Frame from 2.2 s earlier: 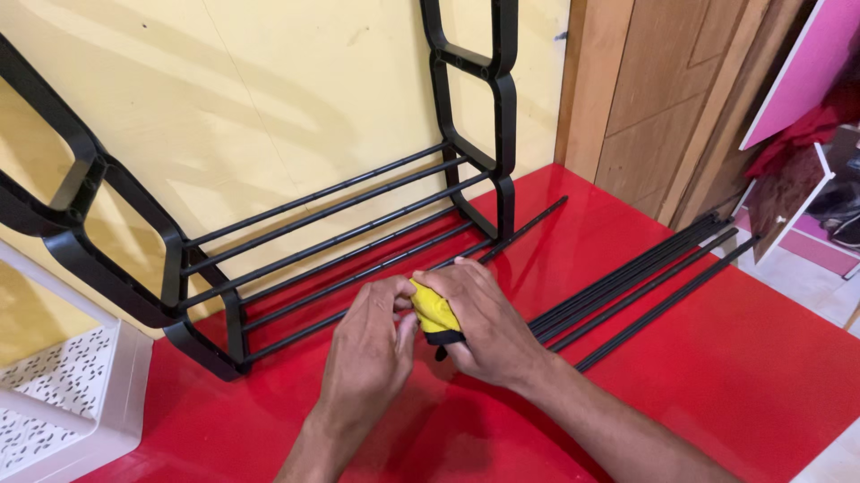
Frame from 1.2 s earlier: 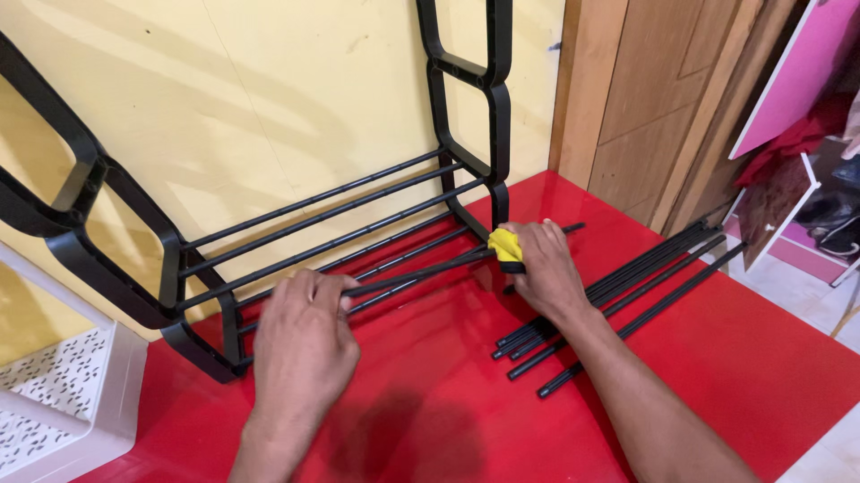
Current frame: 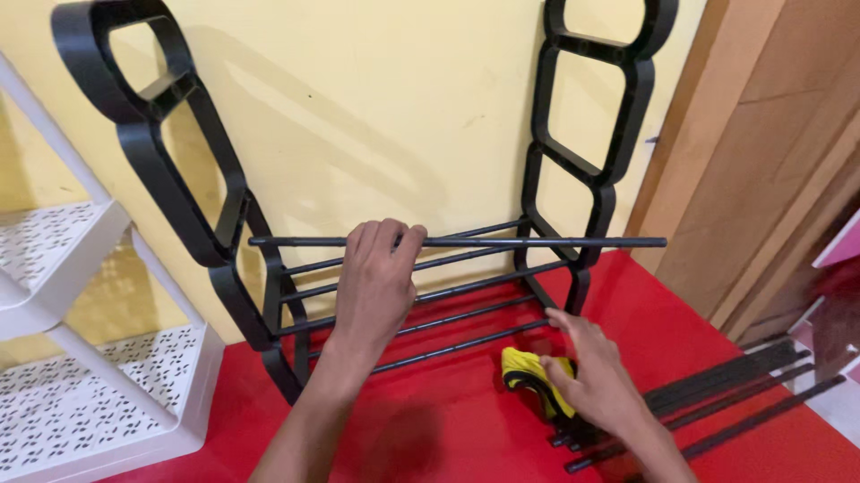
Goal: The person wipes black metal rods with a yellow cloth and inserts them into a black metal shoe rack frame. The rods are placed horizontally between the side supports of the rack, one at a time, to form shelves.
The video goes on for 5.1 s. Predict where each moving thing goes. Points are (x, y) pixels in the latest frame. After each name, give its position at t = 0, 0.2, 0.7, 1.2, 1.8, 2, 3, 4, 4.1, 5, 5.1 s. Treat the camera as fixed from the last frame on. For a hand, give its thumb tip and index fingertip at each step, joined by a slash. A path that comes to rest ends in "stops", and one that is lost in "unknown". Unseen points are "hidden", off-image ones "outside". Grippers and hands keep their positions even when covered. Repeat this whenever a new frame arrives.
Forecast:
black metal rod: (457, 241) (434, 203) (363, 166) (365, 170) (373, 174) (375, 174) (384, 167) (378, 165) (380, 163) (399, 165) (398, 165)
left hand: (401, 259)/(421, 234) (377, 222)/(397, 195) (339, 189)/(355, 166) (348, 190)/(360, 172) (349, 193)/(363, 176) (356, 190)/(366, 178) (366, 194)/(363, 158) (183, 214)/(229, 242) (168, 224)/(221, 254) stops
right hand: (544, 359)/(552, 310) (564, 333)/(568, 290) (638, 195)/(632, 179) (562, 142)/(554, 145) (552, 147)/(542, 148) (550, 147)/(540, 147) (580, 154)/(564, 155) (326, 218)/(306, 196) (274, 203)/(249, 177) (238, 197)/(242, 185) (239, 197)/(243, 186)

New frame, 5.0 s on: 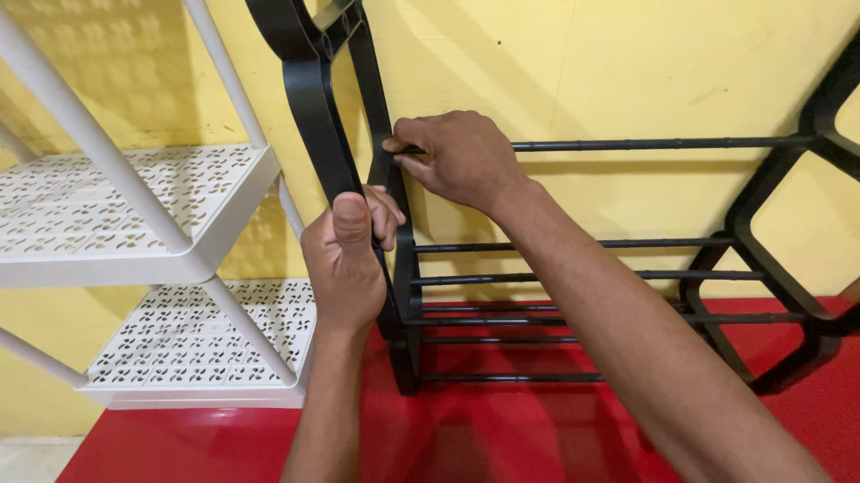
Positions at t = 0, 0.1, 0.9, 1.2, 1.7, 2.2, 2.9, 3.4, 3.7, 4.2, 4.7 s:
yellow cloth with black trim: (703, 456) (703, 456) (703, 456) (703, 456) (677, 424) outside outside (702, 442) (657, 431) (629, 471) (622, 452)
black metal rod: outside outside outside outside outside outside outside (817, 453) (754, 432) (750, 442) (733, 433)
left hand: (343, 203)/(382, 235) (343, 202)/(382, 234) (347, 201)/(380, 234) (359, 205)/(387, 217) (604, 387)/(613, 371) outside outside (633, 449)/(630, 438) (591, 450)/(605, 426) (586, 449)/(590, 434) (589, 445)/(590, 438)
right hand: (396, 162)/(402, 148) (397, 162)/(402, 150) (464, 177)/(448, 148) (591, 301)/(575, 282) (707, 460)/(700, 416) outside outside (714, 477)/(731, 424) (678, 480)/(683, 421) outside/(653, 468) outside/(646, 456)

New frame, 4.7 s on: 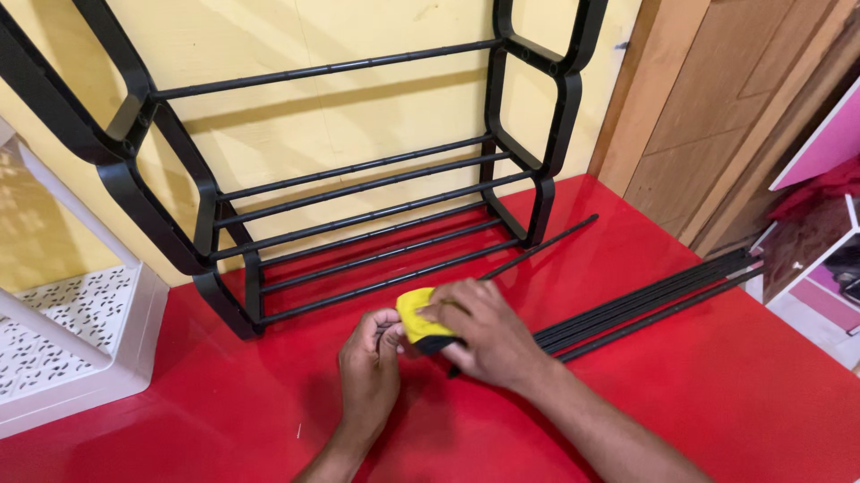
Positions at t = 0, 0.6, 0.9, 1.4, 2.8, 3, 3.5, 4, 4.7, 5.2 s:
yellow cloth with black trim: (425, 319) (457, 295) (423, 319) (428, 322) (438, 316) (466, 292) (467, 298) (468, 297) (483, 287) (439, 318)
left hand: (399, 323)/(401, 318) (406, 326)/(402, 317) (400, 325)/(403, 316) (400, 328)/(403, 323) (424, 347)/(422, 325) (420, 340)/(418, 325) (412, 333)/(405, 331) (410, 335)/(407, 325) (410, 338)/(410, 322) (416, 337)/(410, 318)
right hand: (437, 342)/(431, 310) (473, 316)/(460, 287) (445, 346)/(430, 316) (448, 348)/(433, 320) (460, 327)/(440, 306) (490, 305)/(469, 282) (477, 315)/(473, 288) (482, 318)/(475, 280) (492, 303)/(483, 269) (453, 320)/(436, 305)

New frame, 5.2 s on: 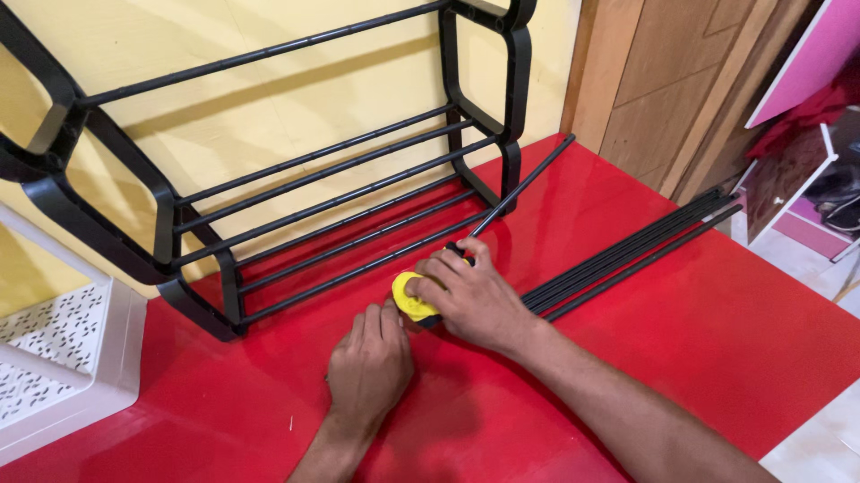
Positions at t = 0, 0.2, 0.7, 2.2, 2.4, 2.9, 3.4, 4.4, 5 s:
yellow cloth with black trim: (415, 298) (449, 265) (453, 264) (454, 261) (485, 241) (448, 276) (433, 284) (427, 287) (450, 264)
black metal rod: (457, 251) (454, 261) (457, 261) (445, 262) (446, 268) (409, 301) (399, 302) (385, 306) (380, 308)
left hand: (399, 319)/(391, 300) (403, 320)/(391, 309) (400, 315)/(389, 305) (379, 313)/(382, 291) (381, 313)/(382, 292) (393, 316)/(383, 306) (384, 314)/(379, 298) (369, 315)/(372, 297) (369, 313)/(372, 297)
right hand: (436, 298)/(416, 285) (476, 275)/(451, 255) (482, 268)/(456, 255) (483, 268)/(459, 248) (501, 257)/(490, 228) (475, 279)/(453, 264) (463, 290)/(438, 275) (458, 290)/(433, 275) (482, 275)/(458, 251)

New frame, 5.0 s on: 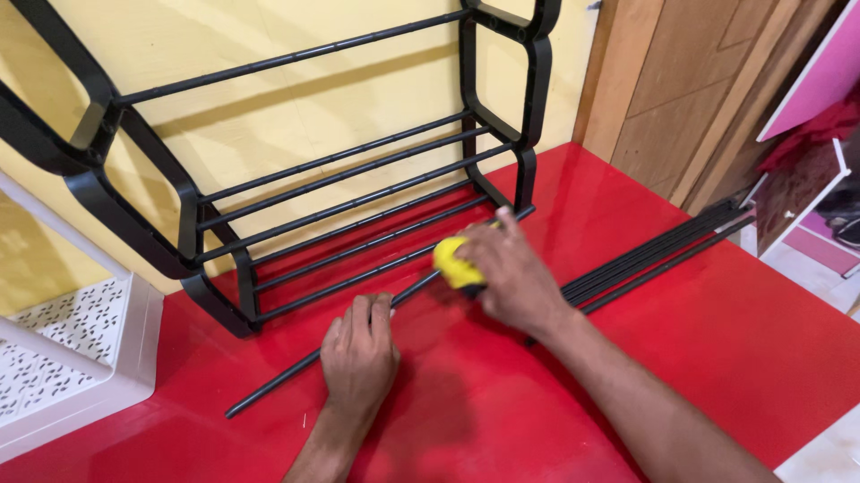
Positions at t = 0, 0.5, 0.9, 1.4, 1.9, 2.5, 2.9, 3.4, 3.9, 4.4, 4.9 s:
yellow cloth with black trim: (458, 264) (452, 272) (476, 248) (497, 231) (513, 222) (483, 249) (512, 227) (480, 250) (509, 237) (475, 257) (487, 255)
black metal rod: (390, 306) (397, 306) (395, 309) (397, 305) (390, 307) (386, 309) (396, 308) (397, 309) (468, 262) stops
left hand: (379, 311)/(382, 295) (384, 313)/(385, 300) (383, 313)/(385, 304) (389, 310)/(387, 298) (386, 305)/(384, 296) (384, 308)/(384, 297) (389, 310)/(388, 296) (397, 307)/(391, 294) stops
right hand: (490, 277)/(467, 251) (473, 272)/(459, 256) (496, 264)/(478, 240) (508, 245)/(500, 218) (529, 241)/(515, 208) (506, 265)/(485, 236) (521, 240)/(511, 208) (494, 263)/(471, 227) (520, 251)/(500, 215) (485, 262)/(466, 230) (503, 263)/(475, 229)

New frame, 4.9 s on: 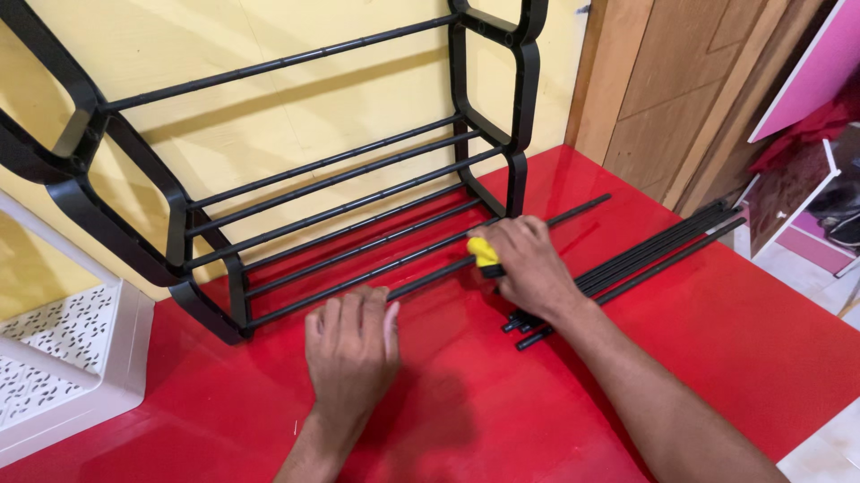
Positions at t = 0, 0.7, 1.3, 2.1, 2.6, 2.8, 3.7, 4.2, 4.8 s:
yellow cloth with black trim: (485, 256) (462, 275) (461, 274) (504, 230) (533, 221) (522, 238) (532, 268) (470, 255) (428, 308)
black metal rod: (461, 266) (475, 268) (468, 267) (454, 234) (627, 118) (559, 187) (494, 232) (493, 254) (480, 256)
left hand: (393, 304)/(381, 288) (402, 304)/(389, 299) (415, 312)/(402, 306) (355, 287)/(321, 267) (395, 315)/(383, 284) (406, 320)/(396, 285) (375, 300)/(370, 284) (400, 312)/(393, 291) (412, 319)/(390, 296)
right hand: (501, 264)/(473, 231) (487, 285)/(451, 246) (467, 290)/(445, 246) (509, 239)/(503, 201) (522, 205)/(529, 190) (523, 214)/(519, 210) (519, 250)/(518, 260) (475, 272)/(476, 229) (448, 321)/(432, 292)

